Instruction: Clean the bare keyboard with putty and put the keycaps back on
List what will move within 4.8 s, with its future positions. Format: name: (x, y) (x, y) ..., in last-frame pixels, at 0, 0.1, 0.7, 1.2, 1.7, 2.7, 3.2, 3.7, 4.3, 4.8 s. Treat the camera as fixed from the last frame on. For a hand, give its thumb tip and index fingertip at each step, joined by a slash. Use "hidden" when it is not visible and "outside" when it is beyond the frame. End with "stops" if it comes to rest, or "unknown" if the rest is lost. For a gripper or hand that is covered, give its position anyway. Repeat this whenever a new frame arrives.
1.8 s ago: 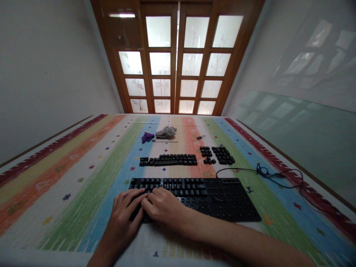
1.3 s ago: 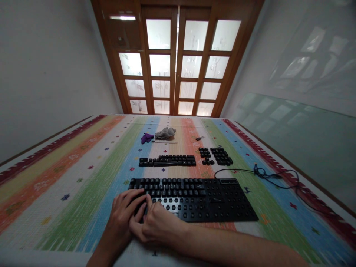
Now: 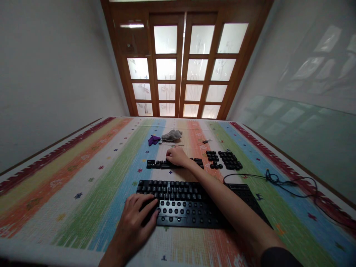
small black keycap: hidden hidden hidden hidden hidden (162, 158) (161, 183) (160, 201) stops
right hand: (168, 157)/(168, 157) (168, 157)/(167, 157) (166, 155)/(164, 156) (166, 157)/(164, 156) (165, 156)/(164, 156) (163, 158)/(162, 157) (163, 183)/(157, 184) (163, 206)/(160, 203) (164, 207)/(162, 208) (165, 205)/(162, 207)

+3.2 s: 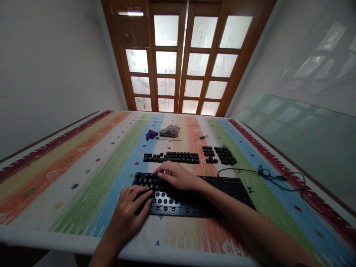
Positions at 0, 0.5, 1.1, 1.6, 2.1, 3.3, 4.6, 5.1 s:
small black keycap: (156, 174) (154, 192) (156, 190) (156, 191) (156, 192) hidden hidden hidden
right hand: (159, 175)/(153, 176) (158, 197)/(156, 195) (159, 198)/(157, 199) (160, 196)/(157, 198) (154, 202)/(157, 205) (159, 197)/(159, 201) (170, 152)/(168, 154) (168, 151)/(166, 152)

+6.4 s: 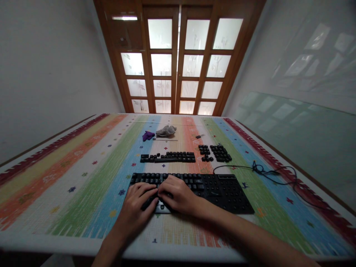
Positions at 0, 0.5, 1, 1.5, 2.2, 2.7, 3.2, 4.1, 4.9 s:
small black keycap: (168, 154) (168, 154) (168, 154) (168, 154) (168, 154) (168, 154) (168, 154) (167, 153) (162, 184)
right hand: (160, 194)/(159, 196) (164, 195)/(161, 197) (163, 195)/(158, 195) (163, 195)/(159, 195) (162, 196)/(159, 198) (159, 199)/(158, 198) (161, 198)/(161, 198) (168, 153)/(166, 153) (166, 187)/(162, 184)

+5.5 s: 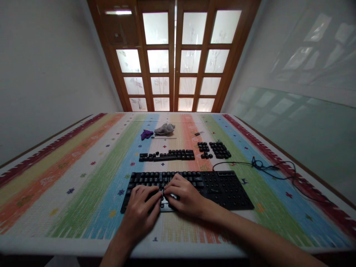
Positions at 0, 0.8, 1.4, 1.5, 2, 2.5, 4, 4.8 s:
left hand: (158, 199)/(164, 194) (158, 199)/(165, 194) (157, 200)/(164, 194) (157, 199)/(164, 194) (157, 200)/(164, 193) (157, 200)/(165, 192) (162, 205)/(166, 192) (161, 205)/(166, 192)
right hand: (166, 195)/(164, 198) (169, 195)/(165, 197) (169, 194)/(164, 199) (168, 195)/(163, 198) (169, 194)/(162, 198) (169, 199)/(165, 202) (172, 151)/(172, 155) (170, 150)/(168, 151)

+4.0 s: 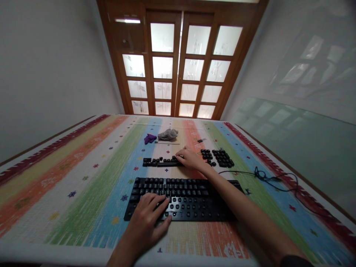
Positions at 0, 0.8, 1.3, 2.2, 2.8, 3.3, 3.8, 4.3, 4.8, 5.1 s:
small black keycap: (174, 157) (173, 156) (170, 154) (176, 199) (177, 198) (178, 197) hidden hidden hidden hidden
left hand: (167, 213)/(172, 200) (166, 212)/(172, 200) (167, 211)/(171, 204) (164, 207)/(171, 200) (171, 208)/(178, 200) stops
right hand: (177, 157)/(176, 161) (174, 156)/(172, 156) (172, 156)/(167, 156) (176, 205)/(176, 198) (174, 201)/(175, 199) (175, 200)/(174, 201) (174, 199)/(174, 204) (175, 201)/(177, 207) (176, 198)/(172, 199) (176, 199)/(173, 199)

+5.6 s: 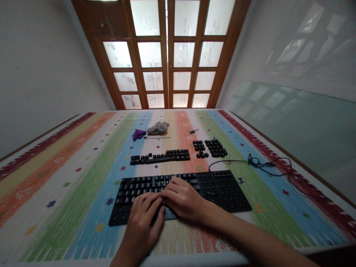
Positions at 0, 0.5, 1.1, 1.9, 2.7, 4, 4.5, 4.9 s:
right hand: (163, 199)/(161, 201) (164, 199)/(160, 200) (166, 198)/(164, 203) (166, 199)/(166, 204) (165, 199)/(169, 205) (164, 199)/(162, 202) (166, 199)/(166, 202) (168, 202)/(169, 206)

